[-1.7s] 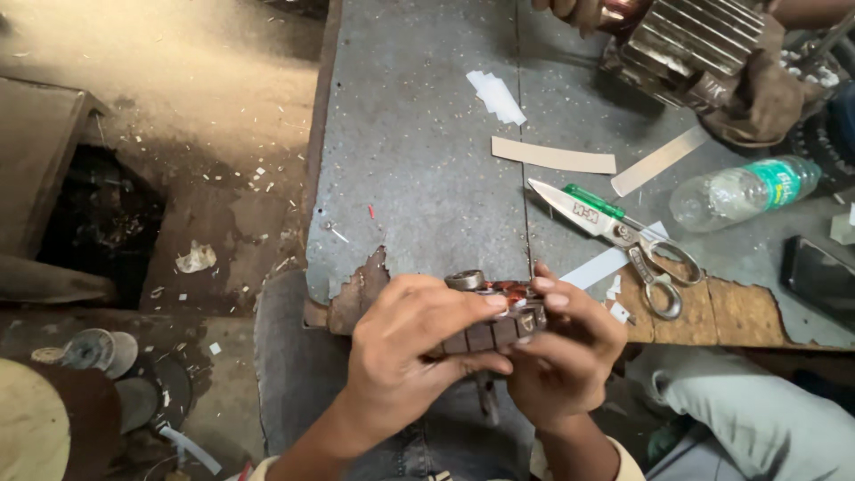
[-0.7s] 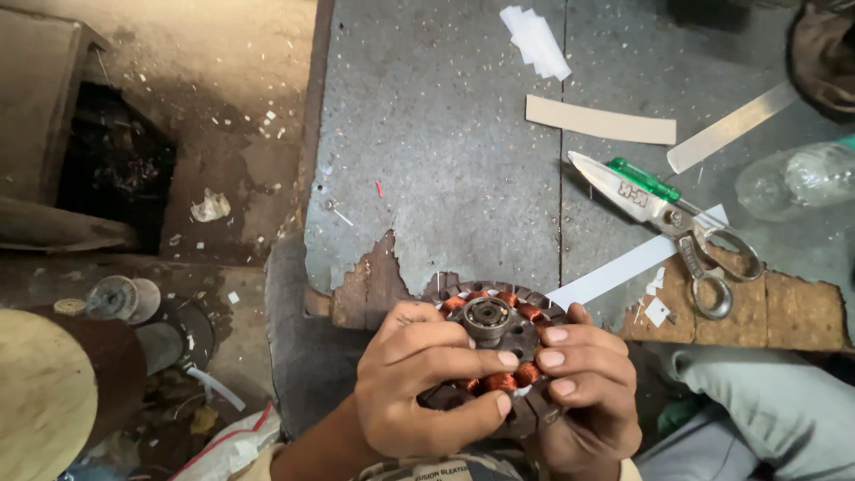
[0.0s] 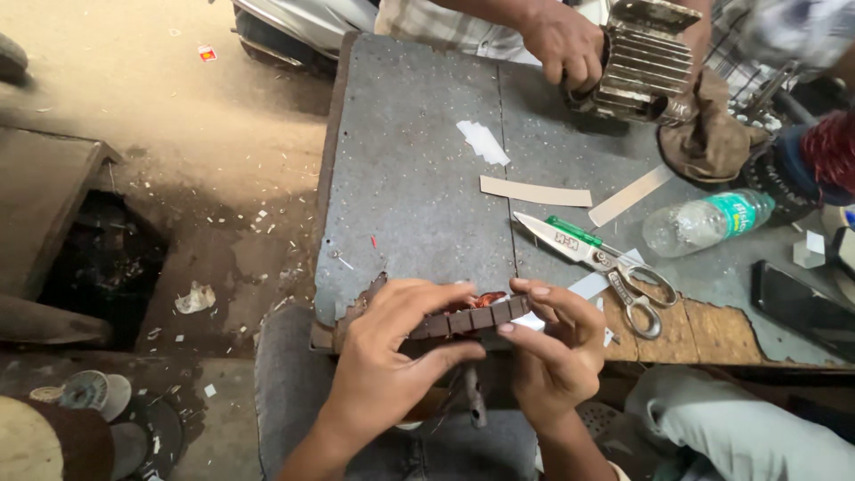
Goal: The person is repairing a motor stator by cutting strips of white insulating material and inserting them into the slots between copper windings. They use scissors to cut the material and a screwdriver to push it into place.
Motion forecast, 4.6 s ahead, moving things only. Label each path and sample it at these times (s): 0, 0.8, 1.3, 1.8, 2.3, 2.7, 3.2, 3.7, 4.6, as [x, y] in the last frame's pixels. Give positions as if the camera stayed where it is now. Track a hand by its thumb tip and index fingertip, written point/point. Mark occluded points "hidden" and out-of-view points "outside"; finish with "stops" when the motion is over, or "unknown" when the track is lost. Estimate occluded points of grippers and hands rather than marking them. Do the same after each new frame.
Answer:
round motor stator with copper windings: [457, 321] [446, 271] [431, 242] stops
large metal scissors: [598, 258] [598, 258] [598, 258] [600, 267] [663, 316] [626, 401] [532, 447] [523, 413] [525, 411]
long white insulation strip: [592, 283] [592, 283] [592, 283] [592, 283] [576, 303] [586, 294] [577, 305] [578, 310] [584, 331]
left hand: [473, 350]/[459, 287] [445, 273]/[431, 234] [421, 229]/[391, 188] [502, 367]/[520, 329] [503, 366]/[519, 343] [536, 360]/[545, 336] [519, 345]/[516, 318] [516, 339]/[507, 304] [515, 340]/[505, 296]
right hand: [508, 323]/[509, 325] [492, 297]/[484, 275] [641, 331]/[631, 282] [627, 327]/[633, 264] [627, 390]/[665, 335] [570, 439]/[606, 385] outside/[527, 428] outside/[514, 396] outside/[513, 401]

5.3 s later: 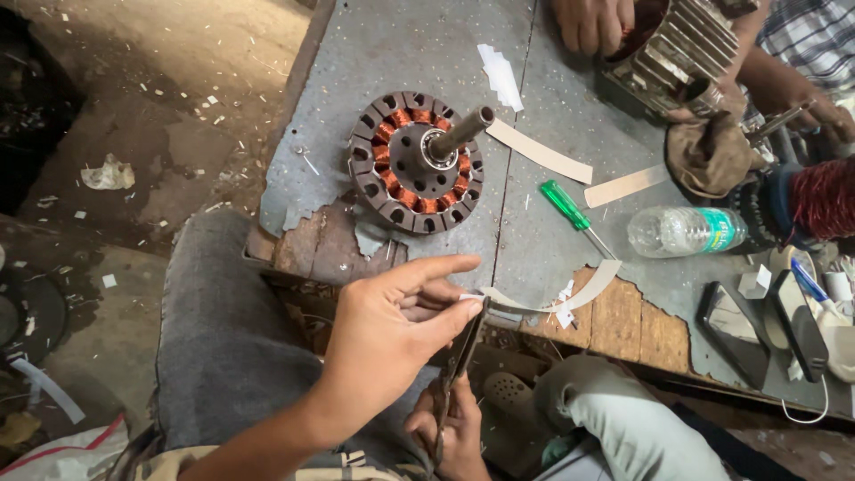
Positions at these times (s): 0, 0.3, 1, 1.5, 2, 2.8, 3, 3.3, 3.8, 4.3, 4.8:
round motor stator with copper windings: [415, 163] [415, 163] [415, 163] [415, 163] [415, 163] [415, 163] [416, 172] [425, 222] [430, 273] [432, 272] [448, 263]
large metal scissors: [450, 374] [458, 378] [468, 373] [564, 253] [555, 235] [553, 227] stops
small white insulation piece: hidden [472, 301] [463, 309] [425, 333] [421, 338] [420, 210] [415, 218] [489, 277] [447, 307] [447, 312] [462, 308]
left hand: [471, 307]/[473, 261] [472, 312]/[476, 267] [464, 320]/[470, 271] [417, 332]/[429, 317] [412, 341]/[424, 321] [341, 51]/[338, 37] [395, 65]/[403, 95] [399, 184]/[411, 164] [404, 298]/[413, 239] [412, 304]/[429, 258] [441, 298]/[461, 254]
right hand: [407, 417]/[444, 352] [412, 435]/[451, 354] [431, 422]/[464, 358] [541, 303]/[571, 241] [579, 293]/[582, 255] [435, 217]/[442, 202] [431, 224]/[436, 211] [497, 284]/[512, 270] [443, 317]/[451, 318] [444, 318]/[459, 313] [455, 321]/[460, 310]

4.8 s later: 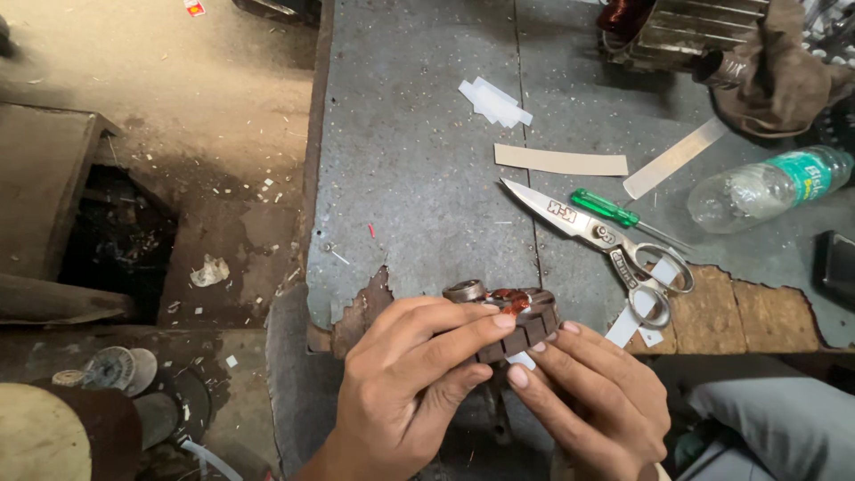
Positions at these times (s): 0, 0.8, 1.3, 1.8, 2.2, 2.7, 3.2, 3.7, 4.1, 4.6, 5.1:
round motor stator with copper windings: [488, 331] [494, 333] [504, 338] [485, 357] [483, 370] [482, 364] [474, 309] [473, 321] [466, 282] [426, 241] [431, 218]
left hand: [491, 366]/[499, 317] [505, 370]/[508, 321] [513, 384]/[516, 336] [501, 417]/[488, 348] [507, 419]/[485, 385] [499, 408]/[463, 381] [482, 319]/[450, 256] [487, 345]/[485, 298] [471, 296]/[458, 247] [408, 208]/[379, 168] [534, 404]/[518, 380]
right hand: [519, 372]/[518, 364] [536, 380]/[520, 359] [544, 409]/[532, 369] [510, 393]/[540, 314] [508, 399]/[538, 366] [517, 378]/[532, 357] [516, 314]/[553, 304] [520, 316]/[521, 319] [503, 291]/[505, 275] [669, 331]/[666, 286] [663, 302]/[637, 252]

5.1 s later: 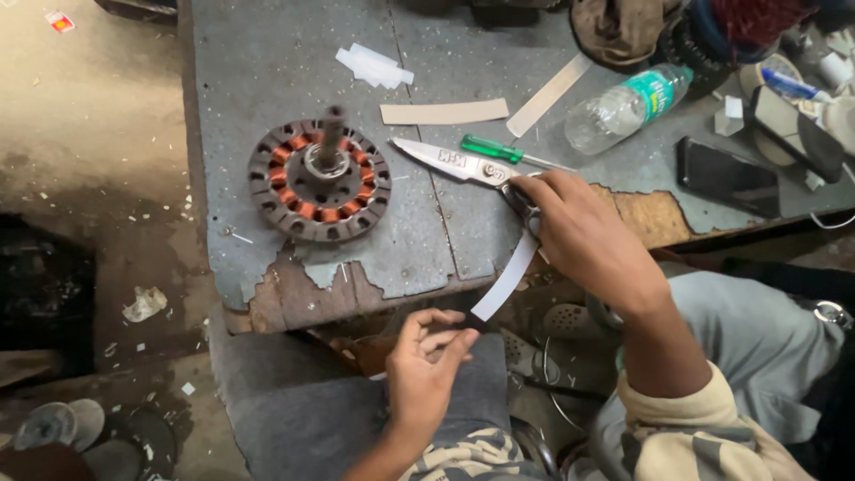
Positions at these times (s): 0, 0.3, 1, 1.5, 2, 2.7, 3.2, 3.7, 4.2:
large metal scissors: [494, 174] [502, 170] [516, 345] [472, 331] [477, 323] [469, 331] [471, 327] [473, 332] [488, 176]
long white insulation strip: [509, 274] [516, 277] [480, 227] [457, 228] [462, 215] stops
small white insulation piece: hidden hidden hidden hidden hidden [410, 262] [411, 269] [413, 271] [419, 307]
left hand: [467, 337]/[450, 320] [489, 321]/[471, 310] [437, 276]/[428, 249] [429, 266]/[416, 238] [428, 264]/[418, 236] [413, 272]/[393, 230] [411, 280]/[394, 239] [415, 283]/[400, 241] [411, 312]/[418, 290]
right hand: [550, 217]/[520, 176] [548, 223]/[528, 171] [513, 394]/[521, 327] [482, 401]/[464, 337] [471, 382]/[477, 314] [467, 396]/[467, 311] [459, 382]/[467, 311] [471, 388]/[467, 324] [508, 241]/[510, 160]

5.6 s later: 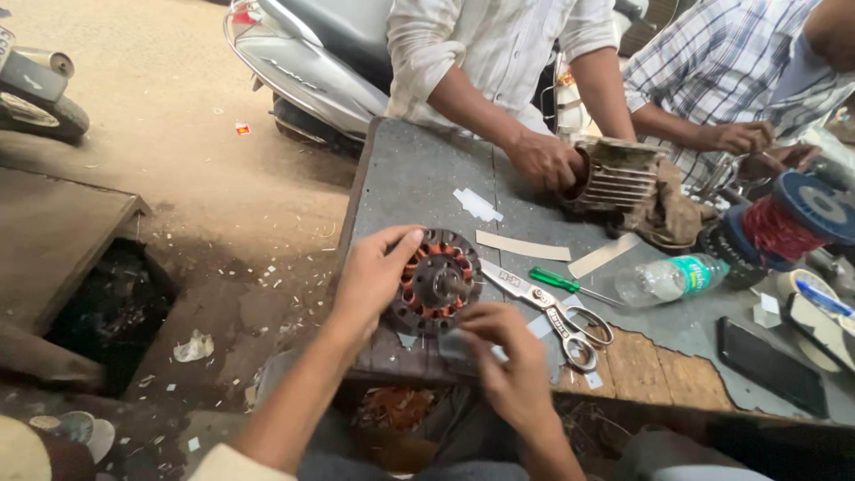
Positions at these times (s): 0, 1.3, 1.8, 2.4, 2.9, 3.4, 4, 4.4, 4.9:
round motor stator with copper windings: [432, 281] [459, 349] [462, 346] [464, 347] [467, 345] [464, 338] [467, 343] stops
small white insulation piece: hidden [487, 374] [488, 363] [491, 363] [495, 361] [488, 343] [489, 348] hidden hidden
left hand: [417, 236]/[425, 235] [464, 381]/[459, 327] [467, 364]/[468, 324] [466, 364]/[470, 325] [470, 363]/[470, 323] [464, 358]/[466, 317] [469, 368]/[471, 321] [471, 371]/[470, 323] [469, 376]/[469, 329]
right hand: [472, 334]/[473, 326] [488, 373]/[499, 371] [492, 383]/[489, 357] [495, 383]/[486, 357] [505, 380]/[491, 355] [495, 358]/[486, 337] [495, 372]/[492, 343] stops

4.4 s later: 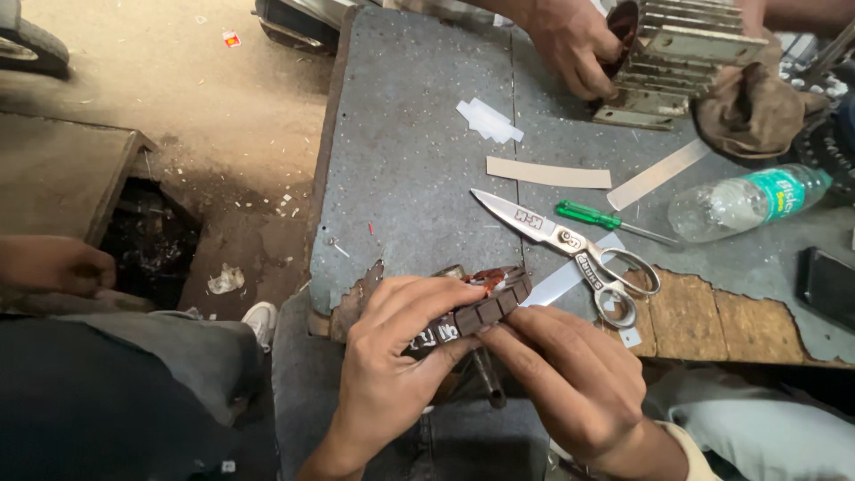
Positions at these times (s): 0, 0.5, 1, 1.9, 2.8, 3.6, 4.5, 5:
round motor stator with copper windings: [468, 315] [465, 320] [456, 347] [459, 345] [455, 294] [457, 312] [424, 235] [433, 233]
left hand: [474, 343]/[471, 290] [472, 350]/[469, 298] [475, 381]/[439, 326] [473, 368]/[440, 334] [469, 332]/[457, 271] [470, 333]/[468, 280] [425, 203]/[405, 165] [458, 347]/[460, 330]
right hand: [508, 351]/[496, 316] [502, 349]/[502, 314] [479, 367]/[503, 335] [491, 352]/[504, 339] [497, 297]/[500, 295] [496, 309]/[501, 313] [637, 303]/[632, 271] [623, 308]/[610, 258]

